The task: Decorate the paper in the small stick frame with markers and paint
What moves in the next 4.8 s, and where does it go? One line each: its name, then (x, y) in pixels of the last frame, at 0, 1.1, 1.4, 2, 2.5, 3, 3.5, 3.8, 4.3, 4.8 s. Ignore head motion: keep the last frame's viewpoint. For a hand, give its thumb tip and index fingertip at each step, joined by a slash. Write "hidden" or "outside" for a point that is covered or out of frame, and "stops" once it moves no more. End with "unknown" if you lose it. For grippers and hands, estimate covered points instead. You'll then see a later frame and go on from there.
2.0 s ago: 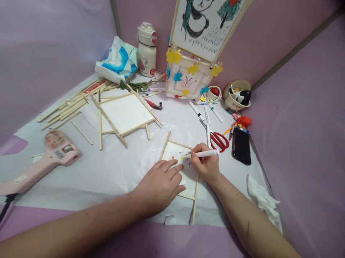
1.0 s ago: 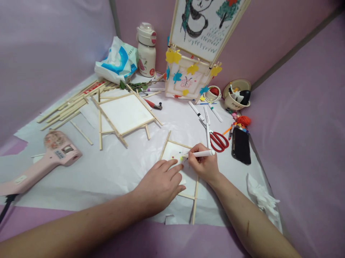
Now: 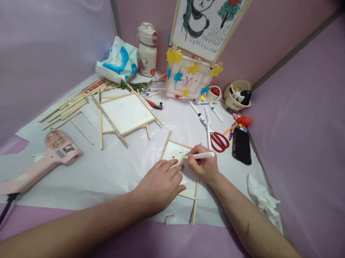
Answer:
white marker with yellow tip: (200, 156) (212, 150) (231, 148) (229, 167) (222, 168) (221, 175) (222, 176) (222, 174) (223, 178) (219, 178)
left hand: (185, 186)/(177, 182) (184, 184)/(180, 183) (187, 191)/(182, 190) (188, 210)/(186, 206) (185, 203)/(186, 199) (186, 203)/(183, 199) (186, 202)/(183, 199) (187, 202)/(183, 199) (188, 202)/(184, 199) (189, 208)/(179, 201)
right hand: (190, 155)/(192, 160) (202, 145)/(201, 142) (220, 143)/(216, 144) (220, 162)/(218, 159) (212, 166)/(209, 166) (217, 168)/(209, 168) (218, 169)/(213, 172) (215, 170)/(211, 170) (221, 172)/(212, 172) (219, 173)/(211, 172)

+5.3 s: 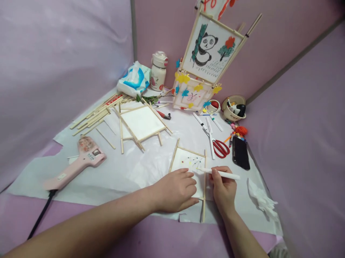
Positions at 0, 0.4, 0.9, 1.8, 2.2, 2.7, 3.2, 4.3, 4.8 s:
white marker with yellow tip: (219, 173) (219, 173) (218, 172) (190, 161) (179, 141) (174, 137) (180, 132) (186, 133) (186, 133)
plain white marker: (209, 125) (209, 125) (209, 125) (209, 125) (209, 125) (208, 126) (208, 126) (198, 129) (197, 128)
white marker cap: hidden hidden hidden (195, 178) (182, 158) (178, 154) (184, 149) (181, 150) (180, 150)
left hand: (199, 202)/(192, 197) (197, 199)/(192, 194) (197, 191)/(195, 188) (197, 182)/(203, 184) (183, 159)/(187, 164) (180, 154)/(183, 159) (187, 148)/(187, 153) (184, 149)/(182, 155) (181, 151)/(180, 157)
right hand: (213, 169)/(213, 172) (213, 168)/(212, 172) (214, 169)/(212, 167) (196, 202)/(199, 166) (214, 129)/(212, 130) (211, 118)/(210, 119) (208, 126)/(207, 125) (203, 131)/(203, 130) (199, 133)/(200, 135)

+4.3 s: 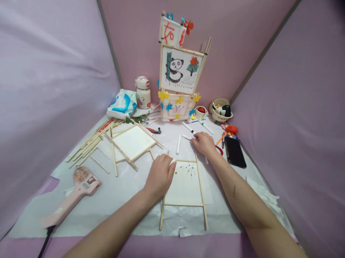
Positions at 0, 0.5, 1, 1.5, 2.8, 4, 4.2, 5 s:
white marker with purple band: hidden hidden hidden hidden hidden (160, 133) (175, 165) (205, 177)
white marker cap: (172, 162) (171, 163) (168, 162) (164, 160) (160, 164) (156, 163) (163, 166) hidden
white cap of purple marker: hidden hidden hidden hidden hidden hidden (169, 164) (187, 182)
left hand: (175, 161)/(174, 167) (171, 164)/(173, 169) (170, 162)/(171, 161) (167, 160)/(166, 162) (165, 161)/(164, 167) (161, 158)/(163, 164) (170, 165)/(171, 164) (191, 186)/(188, 186)
right hand: (193, 139)/(194, 137) (190, 141)/(192, 143) (191, 141)/(193, 142) (190, 140)/(194, 141) (188, 133)/(187, 135) (154, 134)/(152, 132) (179, 167)/(175, 164) (205, 172)/(204, 178)

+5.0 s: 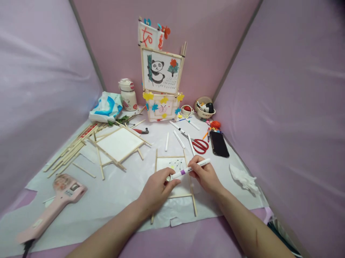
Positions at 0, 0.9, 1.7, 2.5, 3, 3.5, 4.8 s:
white marker with purple band: (191, 168) (223, 152) (194, 168) stops
white cap of purple marker: (175, 176) (188, 219) (206, 225) (205, 222) stops
left hand: (179, 178)/(176, 179) (194, 214)/(184, 226) (210, 230)/(200, 218) (207, 226)/(198, 215) stops
right hand: (189, 164)/(190, 169) (218, 144)/(222, 156) (186, 168)/(188, 169) stops

